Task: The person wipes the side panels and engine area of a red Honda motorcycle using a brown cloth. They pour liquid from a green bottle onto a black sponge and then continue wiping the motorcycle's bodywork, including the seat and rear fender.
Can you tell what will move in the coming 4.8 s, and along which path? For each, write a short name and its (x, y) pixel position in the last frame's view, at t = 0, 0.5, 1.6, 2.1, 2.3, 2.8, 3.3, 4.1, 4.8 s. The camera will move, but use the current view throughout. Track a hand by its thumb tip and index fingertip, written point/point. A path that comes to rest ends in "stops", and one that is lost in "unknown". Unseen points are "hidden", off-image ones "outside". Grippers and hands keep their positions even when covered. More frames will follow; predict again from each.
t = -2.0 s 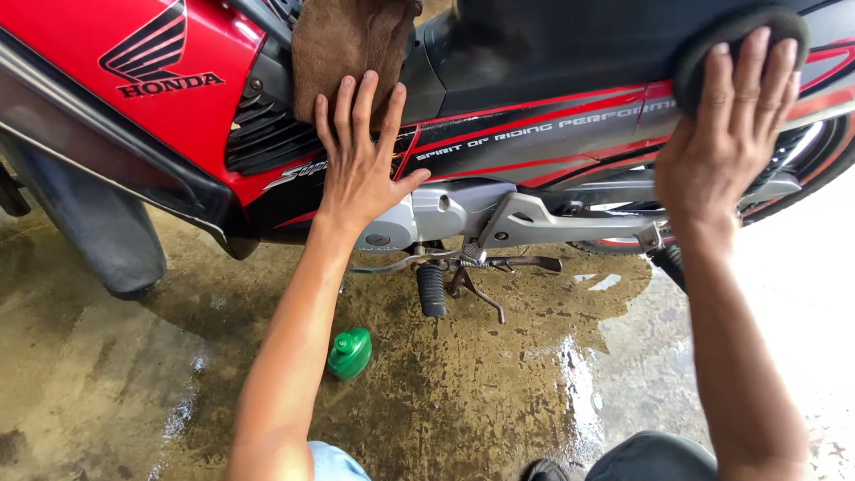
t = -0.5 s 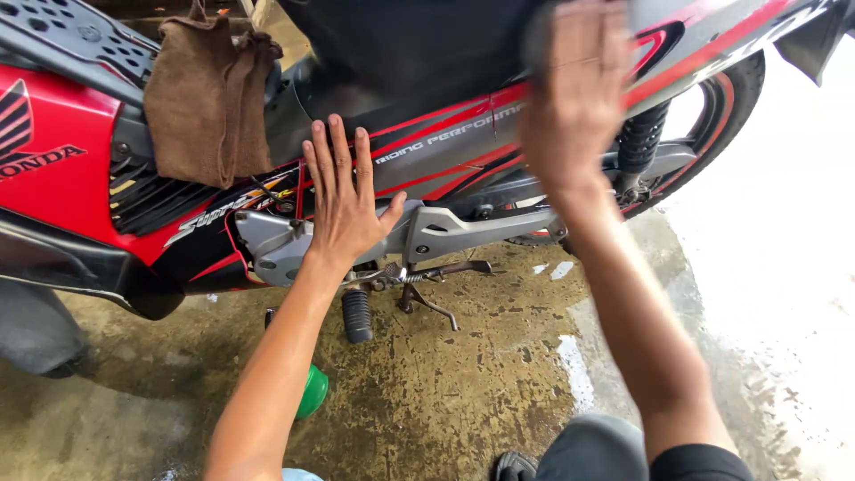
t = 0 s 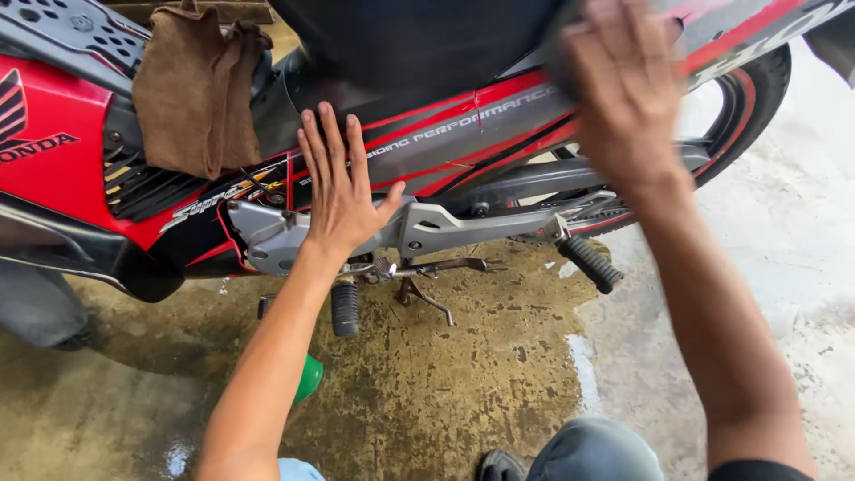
round black sponge: (588, 56) (445, 134) (380, 192) (563, 138) (524, 161) (519, 149) (478, 168) (488, 182) (793, 37)
left hand: (407, 181)/(355, 121) (418, 176)/(365, 117) (386, 231)/(349, 168) (381, 218)/(352, 164) (388, 217)/(353, 160) (413, 200)/(365, 145) (427, 190)/(383, 135) (428, 191)/(406, 132) (472, 168)/(441, 109)
right hand: (587, 67)/(569, 29) (453, 164)/(439, 137) (392, 216)/(367, 209) (568, 171)/(533, 163) (543, 193)/(496, 180) (540, 172)/(493, 167) (470, 198)/(438, 180) (498, 208)/(471, 201) (742, 67)/(790, 24)

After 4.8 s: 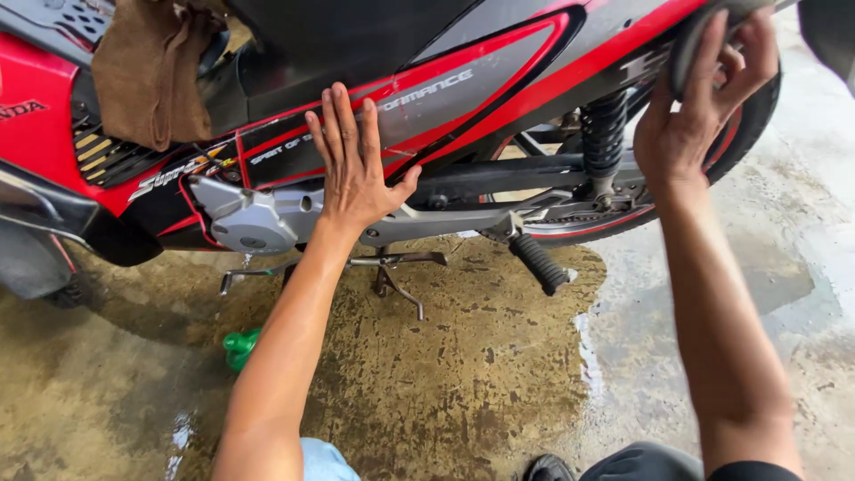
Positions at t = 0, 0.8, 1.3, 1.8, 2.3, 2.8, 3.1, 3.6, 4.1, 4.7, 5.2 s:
round black sponge: (705, 37) outside outside outside (406, 54) (535, 39) (426, 96) (620, 4) outside outside outside
left hand: (420, 164)/(371, 104) (443, 160)/(405, 93) (450, 156)/(411, 92) (427, 149)/(376, 85) (400, 157)/(348, 96) (406, 158)/(351, 101) (423, 159)/(364, 98) (481, 152)/(449, 81) (502, 137)/(498, 70) (538, 128)/(541, 54) (593, 104)/(624, 20)
right hand: (667, 68)/(691, 24) (575, 59)/(595, 15) (584, 11)/outside (647, 11)/outside (404, 99)/(377, 56) (516, 72)/(509, 10) (427, 129)/(402, 96) (583, 63)/(605, 3) (706, 14)/outside outside (716, 2)/outside

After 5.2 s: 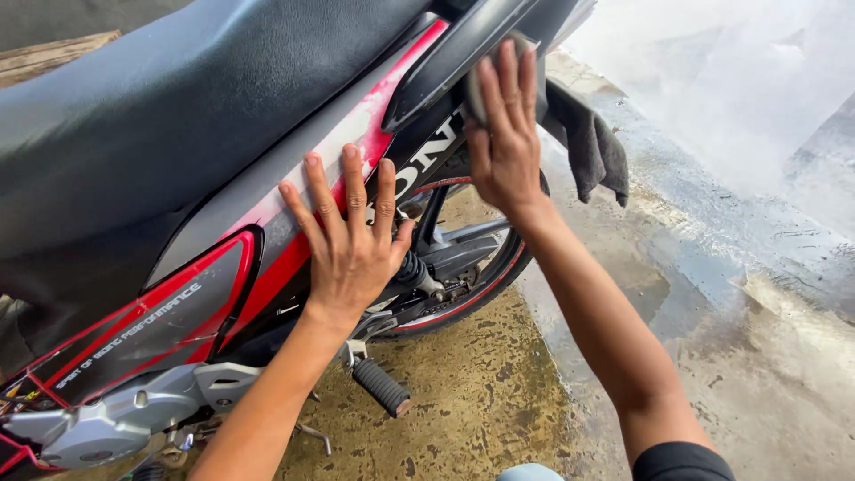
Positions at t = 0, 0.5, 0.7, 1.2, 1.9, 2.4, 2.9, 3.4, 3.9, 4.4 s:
round black sponge: (497, 77) (536, 37) (554, 18) (539, 27) (512, 3) (461, 52) (331, 164) (405, 208) (390, 248) (396, 249)
left hand: (413, 219)/(389, 160) (446, 200)/(447, 140) (451, 200)/(452, 136) (440, 198)/(447, 144) (420, 185)/(409, 122) (362, 253)/(321, 193) (321, 284)/(261, 239) (321, 292)/(274, 257) (308, 303)/(270, 280) (286, 315)/(234, 303)
right hand: (480, 114)/(485, 58) outside (544, 51)/outside (541, 41)/outside (510, 48)/(500, 0) (459, 104)/(439, 49) (335, 191)/(308, 151) (409, 234)/(386, 212) (393, 264)/(373, 250) (393, 276)/(371, 261)

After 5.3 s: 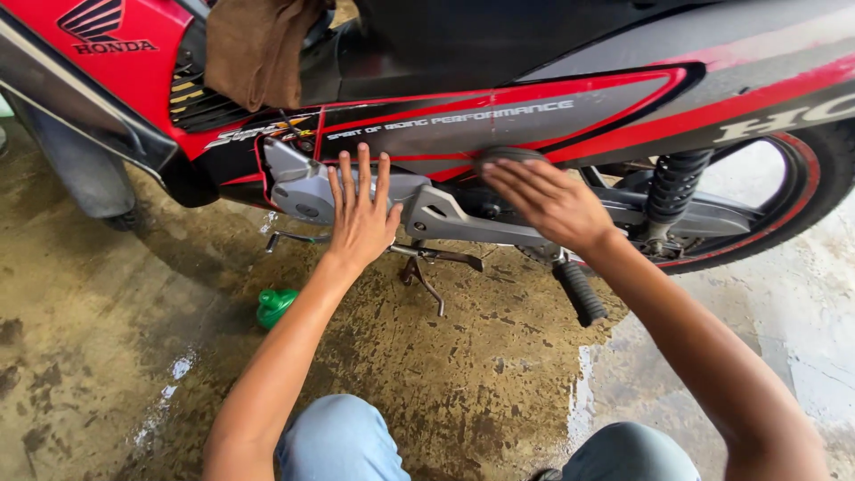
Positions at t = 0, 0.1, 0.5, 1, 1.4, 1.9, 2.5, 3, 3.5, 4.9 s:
round black sponge: (508, 163) (512, 163) (424, 189) (492, 196) (475, 193) (487, 185) (559, 186) (505, 184) (510, 189) (584, 196)
left hand: (396, 200)/(385, 154) (398, 205)/(386, 160) (394, 218)/(380, 176) (415, 224)/(408, 183) (446, 231)/(448, 187) (446, 230)/(450, 188) (448, 228)/(452, 191) (452, 230)/(461, 196) (477, 236)/(490, 200) (506, 237)/(532, 194)
right hand: (514, 191)/(481, 173) (514, 196)/(484, 176) (427, 212)/(404, 197) (500, 214)/(481, 201) (484, 207)/(464, 194) (497, 206)/(490, 192) (564, 193)/(564, 195) (516, 198)/(506, 192) (514, 204)/(515, 178) (587, 239)/(582, 186)

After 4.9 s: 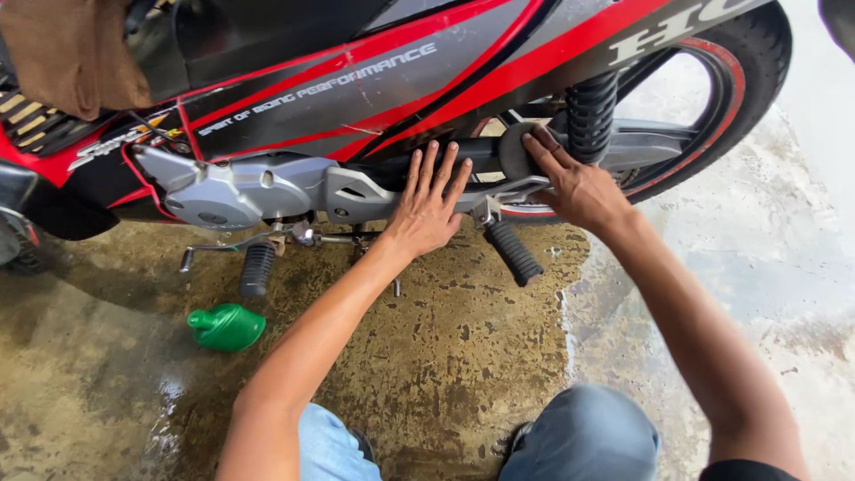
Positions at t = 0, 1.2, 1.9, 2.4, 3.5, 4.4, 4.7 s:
round black sponge: (526, 151) (650, 170) (596, 156) (587, 149) (606, 150) (597, 130) (571, 127)
left hand: (458, 212)/(471, 162) (508, 219)/(510, 157) (545, 223)/(550, 156) (540, 231)/(548, 163) (537, 227)/(546, 160) (543, 220)/(537, 152) (534, 214)/(525, 150)
right hand: (539, 196)/(521, 141) (648, 192)/(651, 162) (590, 184)/(589, 151) (580, 156)/(558, 141) (590, 181)/(597, 140) (590, 144)/(600, 101) (568, 164)/(579, 109)

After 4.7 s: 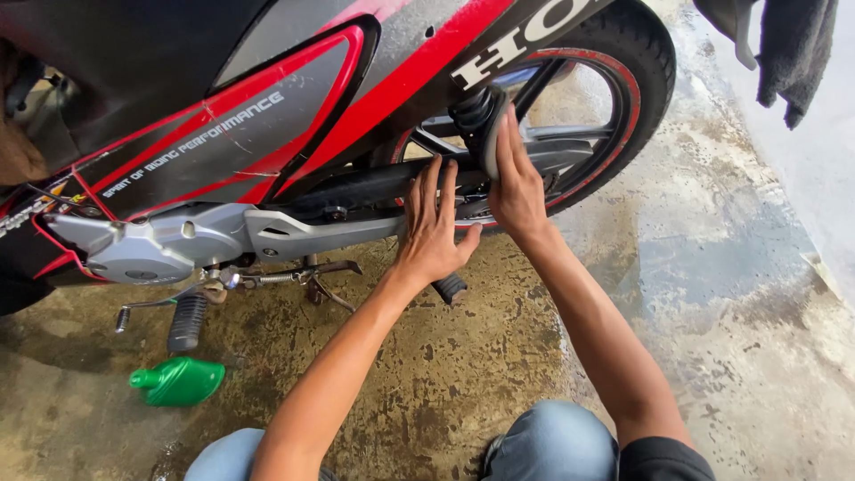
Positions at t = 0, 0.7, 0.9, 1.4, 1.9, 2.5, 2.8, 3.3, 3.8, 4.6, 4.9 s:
round black sponge: (494, 136) (500, 183) (526, 150) (494, 172) (501, 97) (531, 151) (517, 178) (508, 184) (371, 210) (274, 228) (372, 208)
left hand: (476, 227)/(453, 164) (458, 222)/(442, 161) (458, 221)/(439, 161) (457, 219)/(435, 161) (463, 222)/(438, 167) (464, 222)/(445, 166) (465, 214)/(447, 160) (457, 241)/(430, 188) (370, 256)/(348, 217) (294, 264)/(274, 237) (360, 254)/(366, 224)
right hand: (501, 172)/(495, 119) (508, 205)/(483, 190) (526, 189)/(498, 159) (494, 200)/(479, 192) (505, 83)/(487, 89) (522, 170)/(534, 153) (505, 204)/(511, 190) (502, 200)/(514, 190) (379, 226)/(376, 223) (294, 257)/(270, 248) (386, 240)/(362, 223)

